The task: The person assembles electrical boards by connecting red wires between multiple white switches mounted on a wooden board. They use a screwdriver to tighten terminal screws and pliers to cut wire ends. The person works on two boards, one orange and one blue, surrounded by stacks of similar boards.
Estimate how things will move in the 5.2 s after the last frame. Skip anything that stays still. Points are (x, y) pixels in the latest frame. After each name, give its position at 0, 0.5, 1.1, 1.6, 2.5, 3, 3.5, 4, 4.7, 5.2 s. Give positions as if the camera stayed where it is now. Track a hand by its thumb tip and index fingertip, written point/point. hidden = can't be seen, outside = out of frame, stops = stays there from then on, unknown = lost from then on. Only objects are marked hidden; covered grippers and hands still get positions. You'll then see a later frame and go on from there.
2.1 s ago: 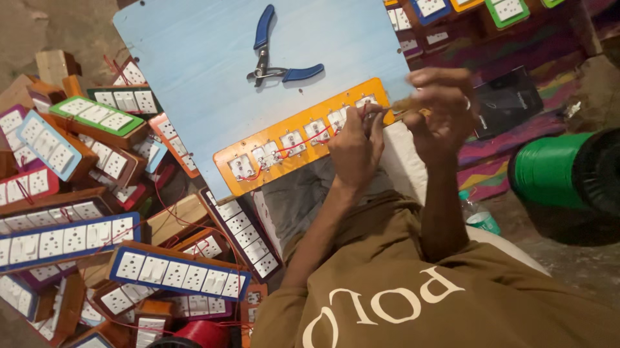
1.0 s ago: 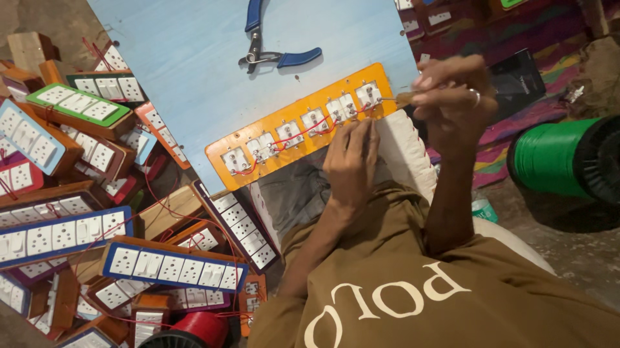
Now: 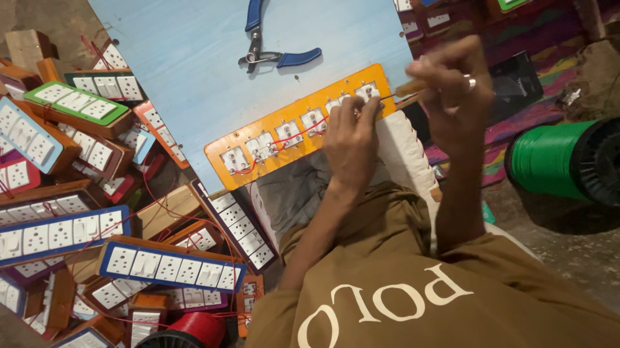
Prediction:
blue-handled wire cutter pliers: (264, 51) (264, 51) (264, 51) (264, 51) (411, 107) (336, 160) (343, 164) (367, 164) (411, 136) (407, 122)
small screwdriver with amber handle: (405, 90) (407, 95) (402, 96) (294, 100) stops
thin red wire: (360, 108) (362, 107) (361, 105) (358, 115) (352, 132) (310, 137) (315, 139) (339, 143) (344, 133) (364, 108)
left hand: (378, 109)/(375, 97) (380, 109)/(380, 95) (381, 103)/(364, 83) (381, 115)/(372, 99) (348, 147)/(339, 141) (310, 147)/(299, 140) (316, 147)/(306, 142) (336, 176)/(332, 166) (338, 141)/(329, 140) (366, 107)/(338, 106)
right hand: (418, 80)/(416, 66) (413, 98)/(424, 76) (398, 103)/(416, 78) (268, 70)/(249, 34) (415, 123)/(398, 125) (338, 175)/(329, 160) (332, 175)/(335, 167) (370, 180)/(368, 143) (388, 150)/(395, 118) (388, 145)/(389, 93)

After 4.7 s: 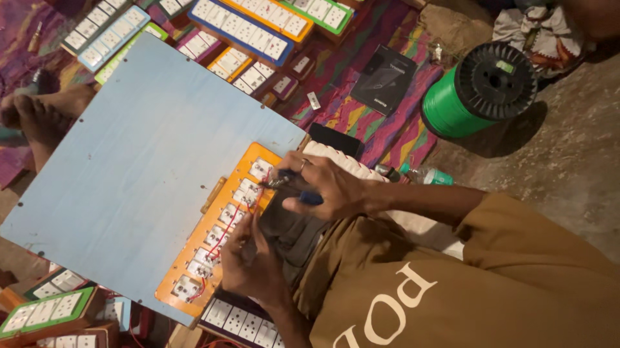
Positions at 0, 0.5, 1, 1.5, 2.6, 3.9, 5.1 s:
blue-handled wire cutter pliers: (294, 185) (281, 179) (292, 179) (163, 185) (112, 229) stops
small screwdriver with amber handle: (210, 199) (210, 199) (210, 199) (210, 199) (224, 227) (268, 199) (262, 202)
thin red wire: (254, 207) (255, 180) (261, 183) (220, 233) (210, 235) (208, 241) (216, 237)
left hand: (253, 216)/(244, 221) (256, 178)/(235, 191) (282, 181)/(254, 198) (230, 228)/(214, 253) (222, 231)/(206, 238) (210, 270)/(195, 267) (228, 261)/(207, 252)
right hand: (285, 205)/(278, 176) (287, 198)/(263, 160) (298, 189)/(293, 175) (191, 197)/(165, 165) (221, 254)/(200, 240) (235, 217)/(226, 215) (226, 222)/(220, 217)

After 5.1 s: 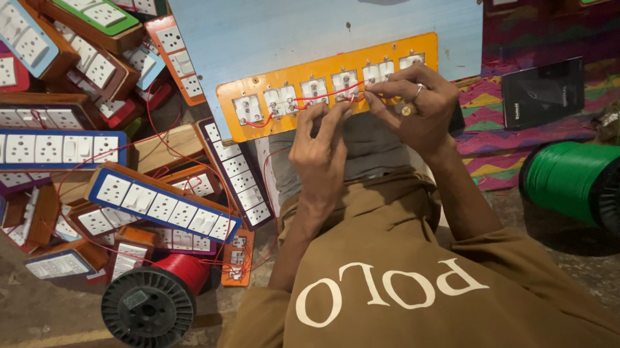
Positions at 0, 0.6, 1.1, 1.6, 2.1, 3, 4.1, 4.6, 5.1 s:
small screwdriver with amber handle: (405, 107) (404, 108) (404, 108) (404, 107) (394, 76) (379, 82) (376, 86) (376, 81) (333, 53)
left hand: (337, 128)/(342, 103) (338, 123)/(342, 101) (340, 123)/(342, 102) (341, 118)/(349, 89) (363, 97)/(349, 73) (359, 97)/(342, 80) (350, 110)/(353, 83) (355, 95)/(347, 80) (354, 112)/(348, 95)
right hand: (367, 94)/(375, 84) (368, 95)/(373, 85) (367, 95)/(373, 85) (369, 92)/(375, 84) (392, 85)/(405, 31) (400, 77)/(391, 78) (376, 90)/(376, 73) (382, 80)/(390, 60) outside

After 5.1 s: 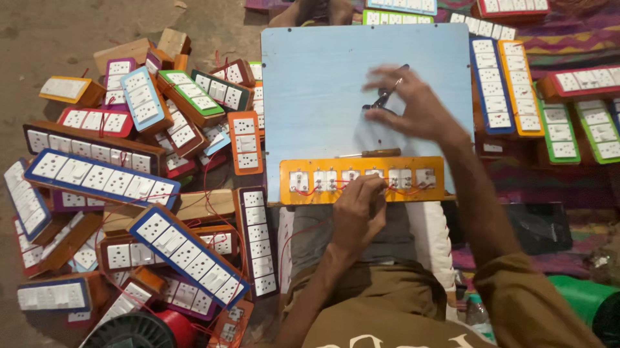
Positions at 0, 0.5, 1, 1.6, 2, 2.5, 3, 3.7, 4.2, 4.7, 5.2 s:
blue-handled wire cutter pliers: (385, 99) (453, 115) (454, 104) (366, 221) (375, 227) (396, 222) (402, 207) (422, 205) (438, 170) (372, 108) (372, 108)
small screwdriver with amber handle: (372, 154) (372, 154) (372, 154) (372, 154) (372, 154) (372, 154) (372, 154) (372, 154) (372, 154) (372, 154) (407, 144)
thin red wire: (382, 188) (363, 185) (362, 184) (355, 189) (360, 198) (349, 194) (377, 188) (391, 189) (387, 190) (357, 192) (353, 182)
left hand: (382, 196)/(381, 182) (353, 194)/(349, 186) (359, 193)/(356, 183) (354, 193)/(347, 191) (357, 207)/(354, 196) (362, 203)/(343, 210) (367, 190)/(366, 181) (399, 202)/(390, 188) (397, 194)/(376, 188) (356, 197)/(340, 192) (355, 187)/(341, 183)
right hand: (368, 119)/(368, 91) (481, 93)/(483, 91) (451, 120)/(472, 94) (360, 228)/(356, 217) (364, 235)/(367, 209) (381, 226)/(388, 209) (395, 217)/(402, 177) (417, 217)/(424, 191) (414, 178)/(436, 154) (373, 153)/(373, 152) (412, 136)/(429, 117)

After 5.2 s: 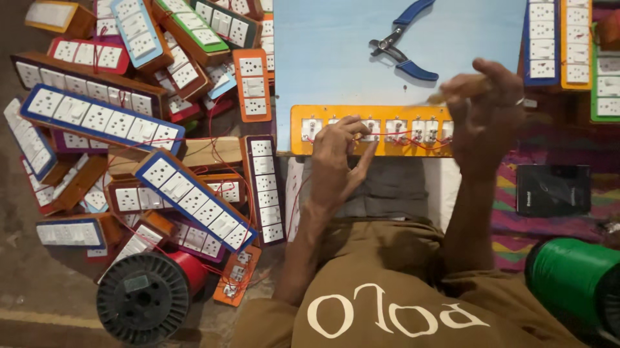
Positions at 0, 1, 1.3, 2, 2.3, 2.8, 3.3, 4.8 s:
small screwdriver with amber handle: (444, 96) (403, 136) (431, 116) (415, 166) (412, 163) (412, 160) (413, 160) (406, 155)
thin red wire: (373, 137) (380, 136) (387, 132) (384, 136) (382, 141) (381, 140) (382, 138) (387, 151)
left hand: (374, 143)/(359, 137) (382, 142)/(374, 130) (386, 143)/(373, 138) (364, 149)/(368, 138) (365, 156)/(370, 141) (367, 153)/(373, 139) (365, 159)/(375, 136) (385, 159)/(397, 140)
right hand: (452, 86)/(478, 62) (407, 137)/(403, 134) (459, 115)/(446, 104) (396, 144)/(402, 139) (394, 144)/(397, 139) (389, 140)/(395, 133) (390, 140)/(398, 133) (411, 150)/(430, 146)

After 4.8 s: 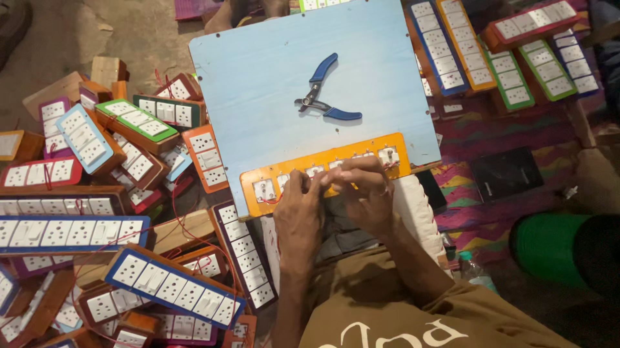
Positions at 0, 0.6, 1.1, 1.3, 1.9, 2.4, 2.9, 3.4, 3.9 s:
blue-handled wire cutter pliers: (320, 97) (320, 97) (320, 97) (320, 97) (320, 97) (322, 86) (356, 159) (293, 207) (313, 216)
small screwdriver with amber handle: (337, 182) (335, 187) (322, 181) (329, 181) (368, 161) (313, 134) stops
thin red wire: (318, 184) (316, 184) (305, 177) (306, 177) (329, 172) (322, 175) (265, 185) (261, 190) (281, 203)
left hand: (319, 191)/(323, 172) (320, 201)/(317, 178) (325, 202)/(323, 170) (325, 202)/(319, 174) (323, 196)/(323, 172) (316, 194)/(318, 175) (263, 190)/(253, 184) (259, 196)/(252, 192) (290, 216)/(273, 219)
right hand: (334, 178)/(342, 172) (332, 196)/(327, 187) (330, 190)/(318, 178) (325, 189)/(319, 178) (345, 164)/(362, 143) (321, 120)/(316, 57) (372, 165)/(337, 177) (281, 217)/(285, 210) (300, 224)/(301, 216)

